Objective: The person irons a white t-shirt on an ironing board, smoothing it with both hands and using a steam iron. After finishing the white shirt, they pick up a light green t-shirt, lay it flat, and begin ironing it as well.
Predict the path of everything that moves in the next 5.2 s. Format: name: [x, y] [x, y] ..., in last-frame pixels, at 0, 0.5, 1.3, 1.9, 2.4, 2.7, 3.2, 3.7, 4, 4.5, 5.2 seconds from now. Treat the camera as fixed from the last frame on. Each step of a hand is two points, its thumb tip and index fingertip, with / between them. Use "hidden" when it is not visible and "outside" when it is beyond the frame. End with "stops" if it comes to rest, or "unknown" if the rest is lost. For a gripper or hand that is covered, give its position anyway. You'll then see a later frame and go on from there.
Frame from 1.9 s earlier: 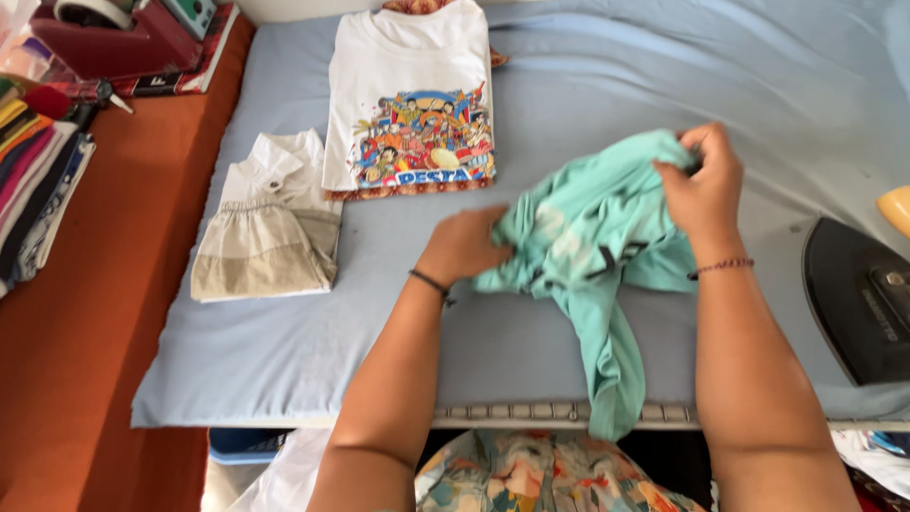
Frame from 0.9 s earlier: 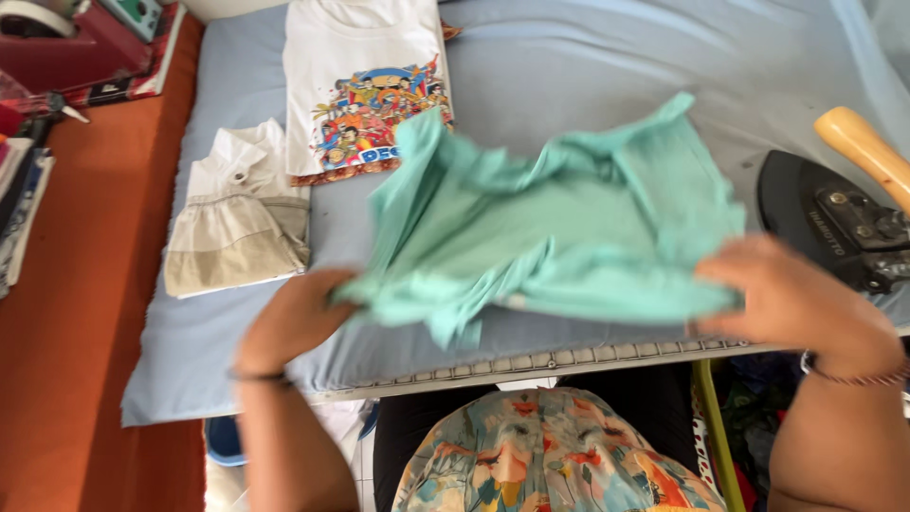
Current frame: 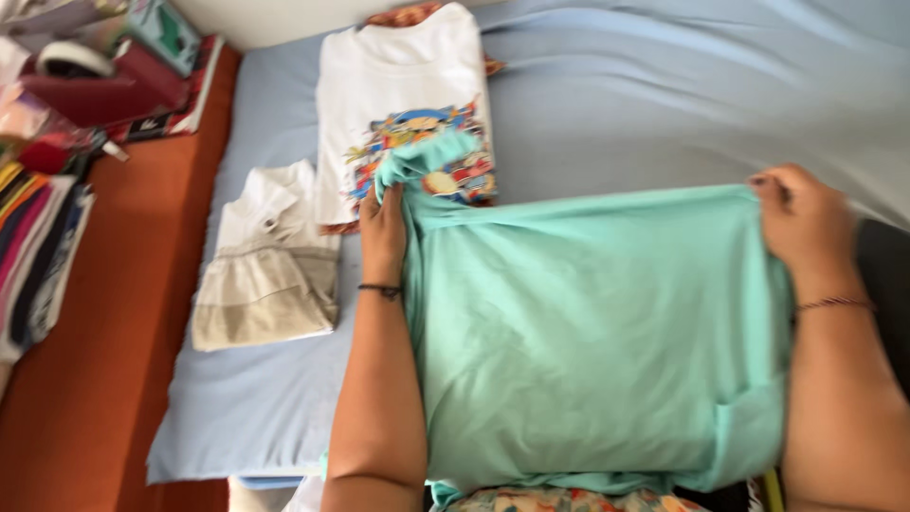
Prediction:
light green t-shirt: [590, 334] [613, 329] [618, 319] [607, 322] [567, 329] [566, 323] [575, 322] [575, 319] [586, 320] [586, 320] [542, 301]
left hand: [396, 184]/[403, 172] [370, 176]/[375, 173] [363, 187]/[363, 167] [375, 180]/[371, 174] [349, 188]/[344, 170] [344, 181]/[336, 165] [365, 188]/[346, 159] [369, 191]/[324, 154] [352, 186]/[288, 166] [376, 152]/[320, 116] [363, 308]/[346, 299]
right hand: [757, 182]/[758, 184] [779, 193]/[782, 191] [773, 178]/[767, 184] [684, 180]/[690, 174] [403, 181]/[407, 161] [408, 132]/[423, 121] [423, 125]/[427, 100] [427, 124]/[436, 102] [458, 142]/[449, 106] [702, 416]/[698, 373] [811, 455]/[804, 440]

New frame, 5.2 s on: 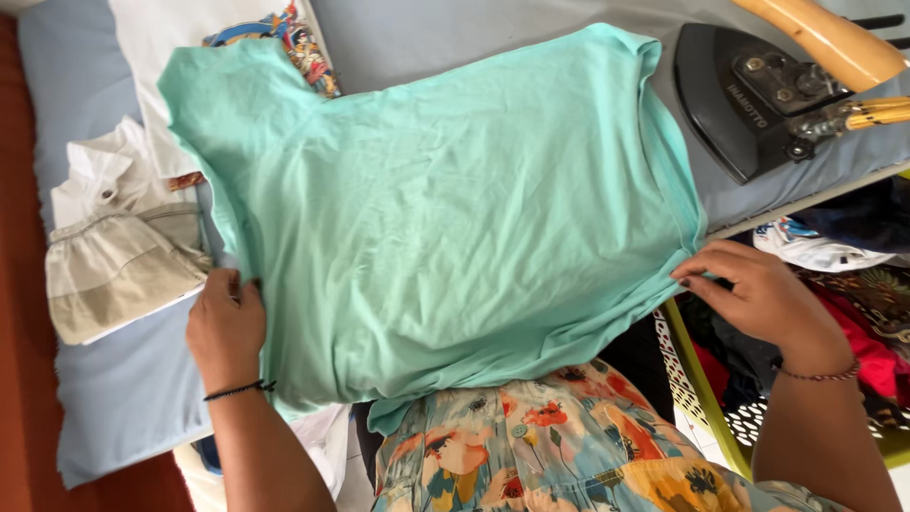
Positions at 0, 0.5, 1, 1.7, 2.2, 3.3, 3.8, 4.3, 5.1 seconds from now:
light green t-shirt: [448, 228] [454, 222] [468, 221] [477, 217] [464, 218] [447, 197] [448, 207] stops
black steam iron with wooden handle: [768, 92] [768, 92] [768, 92] [768, 92] [768, 92] [768, 92] [782, 83] [843, 59] [656, 147]
left hand: [251, 283]/[230, 279] [231, 260]/[197, 244] [453, 136]/[437, 90] [452, 144]/[429, 95] [334, 125]/[333, 116] [418, 146]/[398, 99] [449, 183]/[430, 126] [511, 269]/[494, 206] [501, 270]/[486, 209]
right hand: [688, 286]/[681, 276] [741, 225]/[736, 207] outside [575, 54]/[584, 19] [517, 129]/[511, 80] [623, 166]/[635, 107] [803, 44]/outside [886, 17]/outside [669, 116]/[659, 66]

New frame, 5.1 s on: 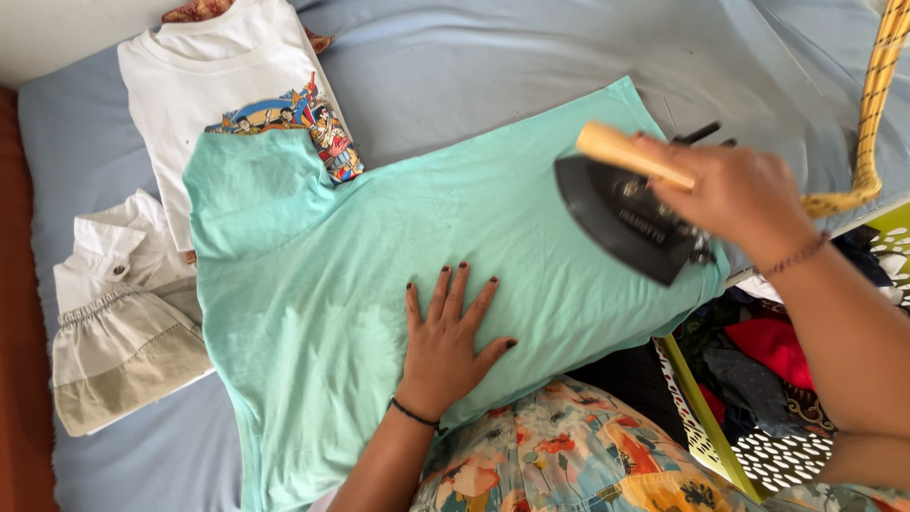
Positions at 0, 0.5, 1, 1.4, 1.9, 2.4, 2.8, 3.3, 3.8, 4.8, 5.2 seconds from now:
black steam iron with wooden handle: [637, 206] [661, 141] [621, 146] [618, 198] [569, 184] [554, 196] [578, 262] [484, 160] [527, 272] [454, 241] [433, 256]
left hand: [510, 339]/[492, 280] [511, 340]/[491, 280] [512, 340]/[491, 280] [511, 341]/[490, 280] [510, 343]/[487, 283] [502, 336]/[453, 269] [500, 336]/[452, 277] [459, 355]/[416, 303] [406, 349]/[354, 304] [208, 242]/[189, 257] [178, 235]/[172, 240]
right hand: [655, 191]/[642, 149] [675, 128]/[671, 72] [628, 122]/[631, 87] [621, 186]/[617, 154] [554, 174]/[579, 140] [542, 190]/[559, 156] [567, 278]/[578, 225] [451, 152]/[497, 129] [507, 300]/[519, 248] [413, 258]/[427, 214] [375, 269]/[397, 230]

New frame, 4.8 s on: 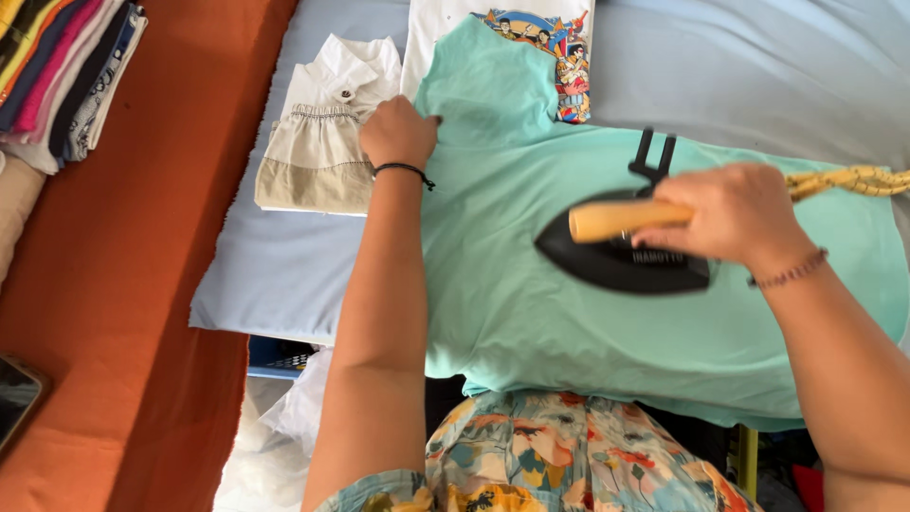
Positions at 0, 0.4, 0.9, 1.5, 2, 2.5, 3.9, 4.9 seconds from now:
black steam iron with wooden handle: [630, 242] [599, 235] [518, 182] [500, 204] [517, 227] [596, 287] [840, 312] [902, 397]
left hand: [432, 116]/[407, 119] [410, 95]/[401, 96] [417, 98]/[409, 102] [420, 98]/[412, 101] [420, 97]/[413, 100] [443, 93]/[436, 97] [573, 178]/[586, 155] [579, 205]/[598, 168]
right hand: [634, 238]/[673, 208] [596, 227]/[641, 205] [507, 174]/[555, 156] [491, 193]/[537, 170] [510, 227]/[558, 204] [598, 297]/[639, 266] [855, 307]/outside outside

